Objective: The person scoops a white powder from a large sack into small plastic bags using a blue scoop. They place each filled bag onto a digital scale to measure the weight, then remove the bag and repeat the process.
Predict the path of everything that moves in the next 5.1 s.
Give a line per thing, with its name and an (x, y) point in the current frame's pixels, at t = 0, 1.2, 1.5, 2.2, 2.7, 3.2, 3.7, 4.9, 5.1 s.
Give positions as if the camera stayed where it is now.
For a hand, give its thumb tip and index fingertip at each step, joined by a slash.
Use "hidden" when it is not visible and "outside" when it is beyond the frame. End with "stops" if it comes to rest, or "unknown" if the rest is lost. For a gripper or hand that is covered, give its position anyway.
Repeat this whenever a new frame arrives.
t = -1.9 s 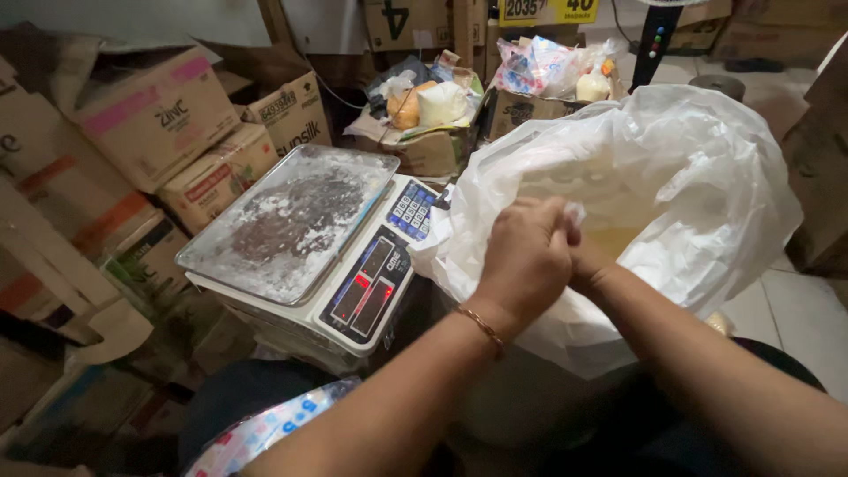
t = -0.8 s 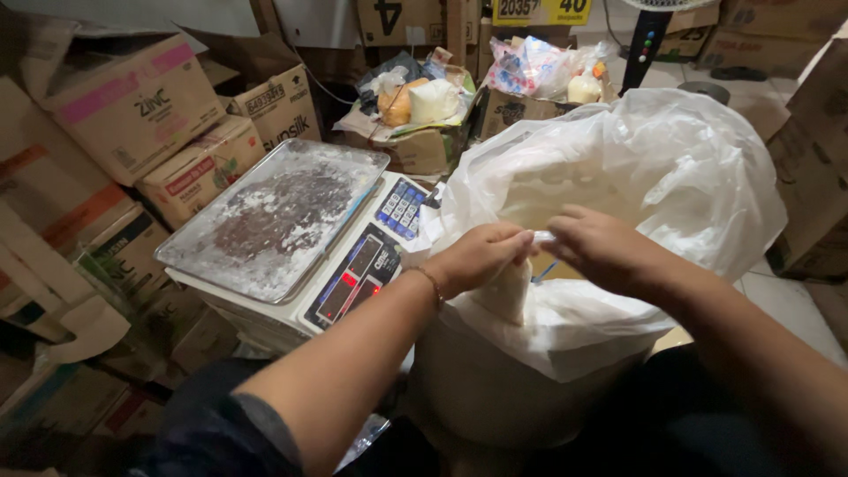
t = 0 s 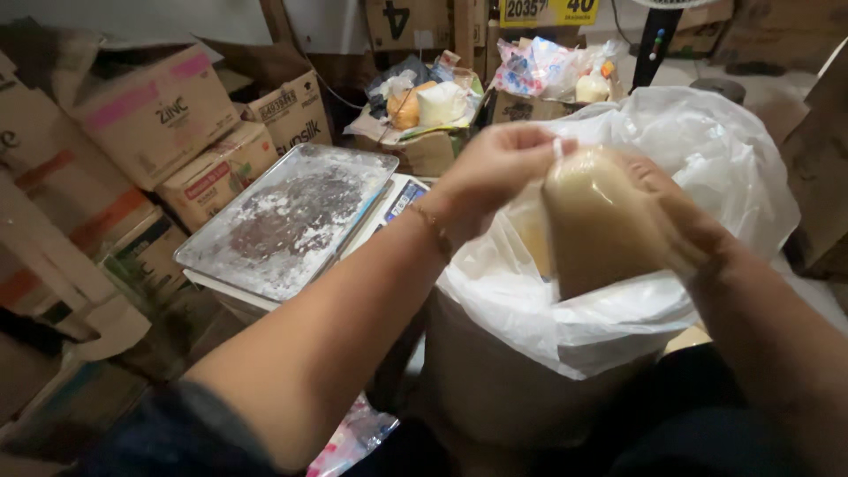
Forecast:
filled plastic bag of pale powder: (603, 223) (523, 306) (531, 306) (517, 308) (514, 310) (522, 310) (523, 320) (721, 323) (692, 348)
left hand: (573, 136)/(575, 146) (533, 247)/(533, 247) (534, 251)/(527, 231) (517, 252)/(521, 243) (508, 251)/(504, 241) (523, 257)/(536, 271) (535, 265)/(534, 278) (610, 261)/(593, 235) (599, 265)/(587, 244)
right hand: (595, 157)/(560, 159) (542, 251)/(546, 246) (541, 251)/(545, 247) (524, 259)/(529, 253) (514, 264)/(527, 258) (533, 244)/(547, 247) (537, 244)/(532, 259) (723, 302)/(725, 315) (689, 308)/(682, 313)

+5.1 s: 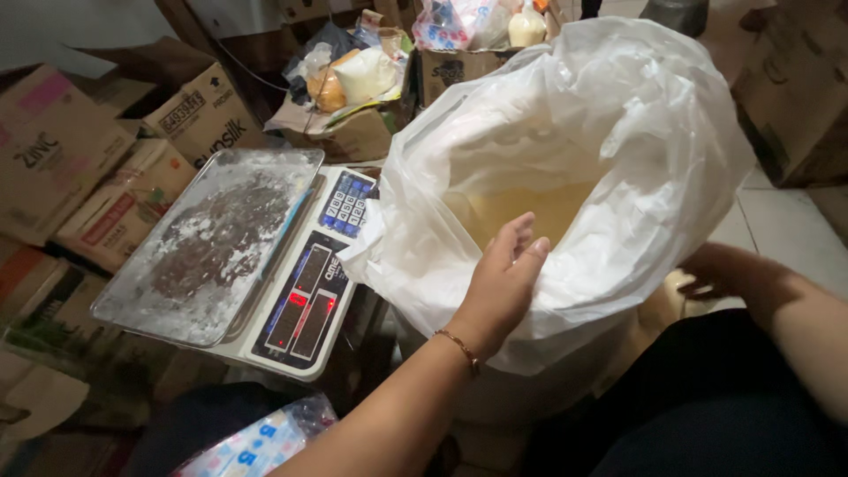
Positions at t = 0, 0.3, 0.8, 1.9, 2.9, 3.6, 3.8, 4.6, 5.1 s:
small plastic bag of pale powder: (527, 28) (527, 28) hidden (476, 93) (521, 184) (522, 262) (526, 248) (460, 272) (453, 269)
left hand: (543, 246)/(531, 219) (500, 235)/(496, 212) (419, 235)/(415, 211) (408, 240)/(413, 219) (449, 255)/(436, 236) (494, 301)/(478, 306) (492, 308)/(475, 306) (423, 250)/(411, 230) (431, 248)/(423, 243)
right hand: (659, 254)/(654, 259) (700, 129)/(689, 137) (473, 124)/(479, 126) (461, 86)/(442, 92) (513, 163)/(511, 176) (500, 243)/(512, 248) (513, 224)/(520, 225) (434, 236)/(441, 228) (441, 258)/(455, 251)

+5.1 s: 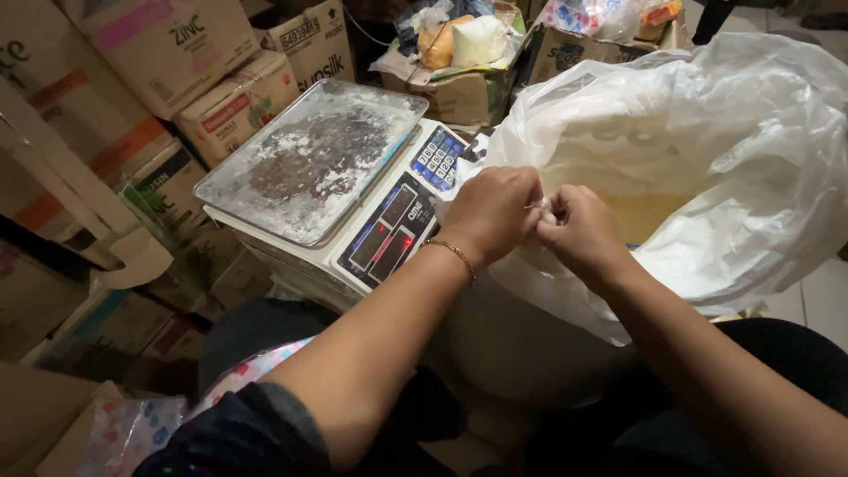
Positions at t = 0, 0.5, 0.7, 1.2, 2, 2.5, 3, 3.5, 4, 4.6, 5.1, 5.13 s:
small plastic bag of pale powder: (538, 236) (548, 234) (544, 237) (530, 226) (529, 246) (532, 238) (537, 241) (528, 232) (538, 176) (519, 232) stops
left hand: (539, 205)/(532, 198) (553, 190)/(541, 181) (553, 197)/(544, 183) (552, 186)/(548, 185) (548, 211)/(540, 201) (546, 213)/(541, 203) (560, 199)/(558, 192) (535, 187)/(525, 183) (554, 99)/(550, 76) (535, 119)/(531, 118) (541, 184)/(523, 179) (541, 184)/(523, 180)
right hand: (537, 220)/(551, 216) (561, 188)/(570, 175) (559, 193)/(569, 183) (576, 197)/(578, 208) (571, 197)/(577, 195) (560, 206)/(564, 216) (558, 188)/(565, 203) (557, 206)/(556, 203) (565, 139)/(574, 128) (550, 140)/(553, 150) (553, 163)/(551, 148) (550, 162)/(550, 152)

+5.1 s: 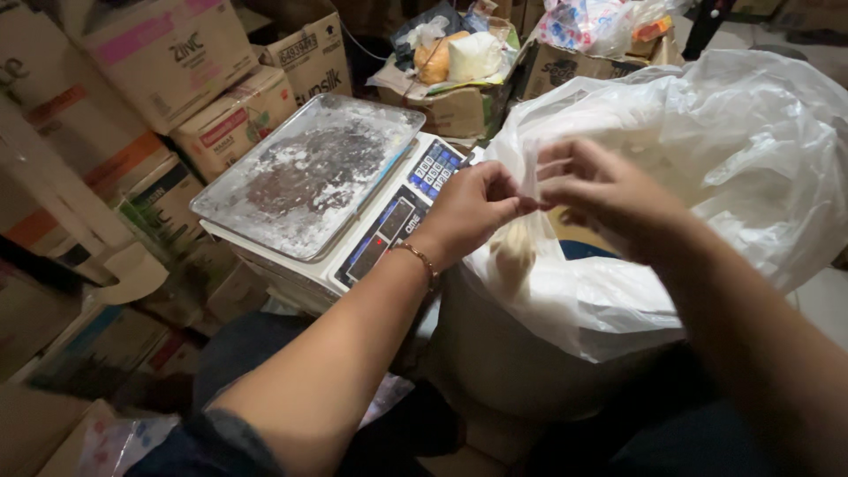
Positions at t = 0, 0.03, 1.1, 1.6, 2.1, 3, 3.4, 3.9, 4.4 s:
small plastic bag of pale powder: (513, 252) (512, 254) (509, 244) (520, 228) (512, 237) (489, 224) (512, 217) (512, 229) (514, 242)
clear plastic container: hidden hidden hidden hidden hidden hidden hidden (643, 173) (677, 100)
left hand: (534, 204)/(517, 200) (535, 204)/(517, 200) (537, 161)/(513, 131) (519, 169)/(507, 164) (499, 139)/(509, 143) (506, 126)/(516, 130) (522, 126)/(540, 125) (544, 131)/(556, 125) (553, 142)/(548, 157)
right hand: (545, 184)/(544, 170) (543, 183)/(543, 174) (547, 131)/(550, 145) (539, 140)/(544, 131) (597, 129)/(581, 132) (578, 225)/(588, 201) (556, 210)/(543, 197) (667, 195)/(668, 173) (727, 120)/(738, 51)

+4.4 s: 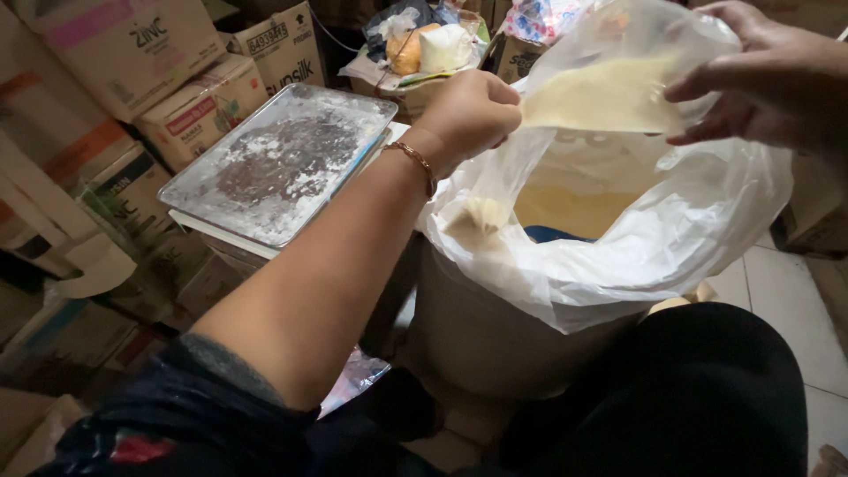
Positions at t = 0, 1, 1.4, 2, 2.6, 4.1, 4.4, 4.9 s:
small plastic bag of pale powder: (477, 219) (482, 194) (482, 192) (501, 181) (572, 138) (245, 148) (257, 161) (270, 170)
clear plastic container: (625, 77) (591, 61) (652, 61) (530, 219) stops
left hand: (511, 119)/(507, 134) (502, 122)/(496, 132) (495, 121)/(501, 128) (510, 103)/(536, 96) (510, 116)/(562, 124) (237, 181)/(223, 145) (231, 197)/(224, 141) (434, 137)/(424, 120)
right hand: (670, 96)/(681, 30) (643, 52)/(652, 46) (687, 79)/(704, 43) (533, 142)/(531, 133) (671, 27)/(615, 16) (285, 107)/(283, 125) (321, 123)/(322, 144) (450, 113)/(452, 88)

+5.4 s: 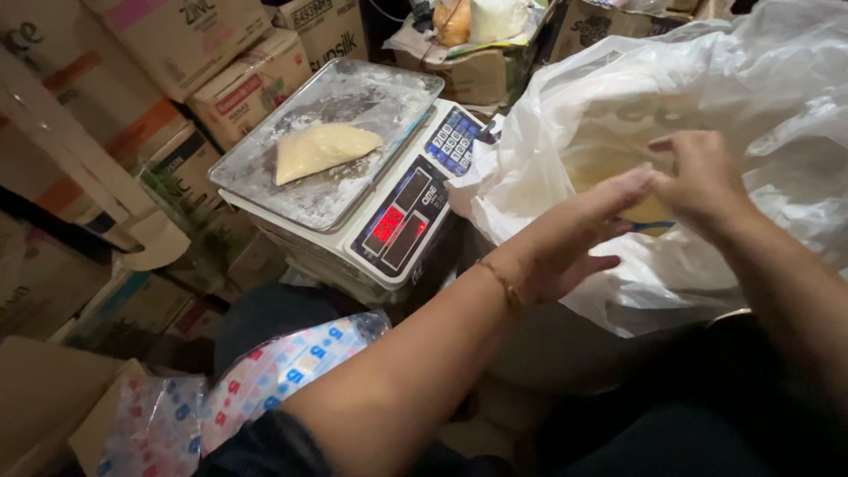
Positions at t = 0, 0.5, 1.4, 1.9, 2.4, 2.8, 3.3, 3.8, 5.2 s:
blue plastic scoop: (647, 227) (647, 227) (611, 153) (369, 93) (317, 119) (314, 120) (343, 116) (370, 105) (612, 136)
left hand: (635, 174)/(647, 175) (528, 235)/(537, 218) (509, 231)/(517, 211) (377, 180)/(372, 155) (312, 158)/(292, 127) (321, 165)/(301, 125) (323, 165)/(292, 115) (488, 275)/(470, 214) (511, 300)/(509, 241)
right hand: (649, 164)/(657, 150) (653, 219)/(659, 207) (675, 171)/(673, 160) (511, 95)/(516, 114) (416, 90)/(428, 98) (422, 133)/(419, 147) (463, 134)/(458, 150) (530, 128)/(520, 139) (630, 197)/(656, 155)

